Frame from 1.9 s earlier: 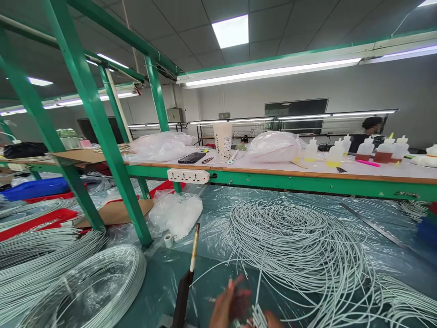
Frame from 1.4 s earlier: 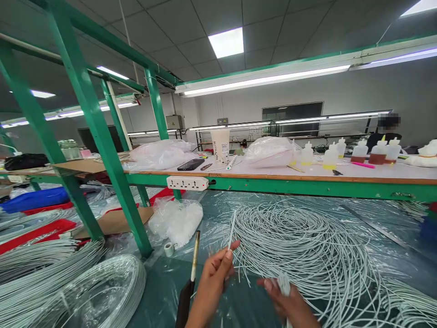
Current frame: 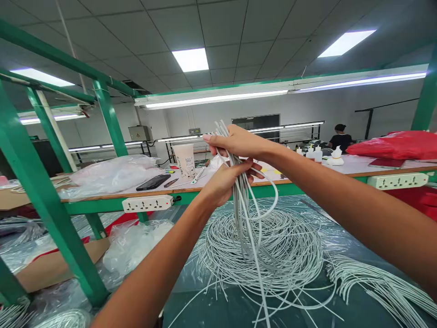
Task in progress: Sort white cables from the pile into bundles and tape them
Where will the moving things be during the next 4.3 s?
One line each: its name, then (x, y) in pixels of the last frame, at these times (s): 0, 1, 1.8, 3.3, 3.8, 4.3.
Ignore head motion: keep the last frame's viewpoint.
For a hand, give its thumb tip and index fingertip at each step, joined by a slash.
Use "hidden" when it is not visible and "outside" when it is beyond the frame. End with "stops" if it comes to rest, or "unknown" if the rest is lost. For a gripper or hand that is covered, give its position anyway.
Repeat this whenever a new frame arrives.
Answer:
bundle of white cables: (242, 193) (279, 189) (270, 119) (327, 177) (229, 143) outside
left hand: (257, 161)/(261, 167) (234, 77)/(245, 96) outside outside unknown
right hand: (202, 135)/(213, 154) (320, 253)/(313, 238) (398, 220)/(399, 217) (350, 181)/(277, 136) (314, 223)/(321, 235) unknown

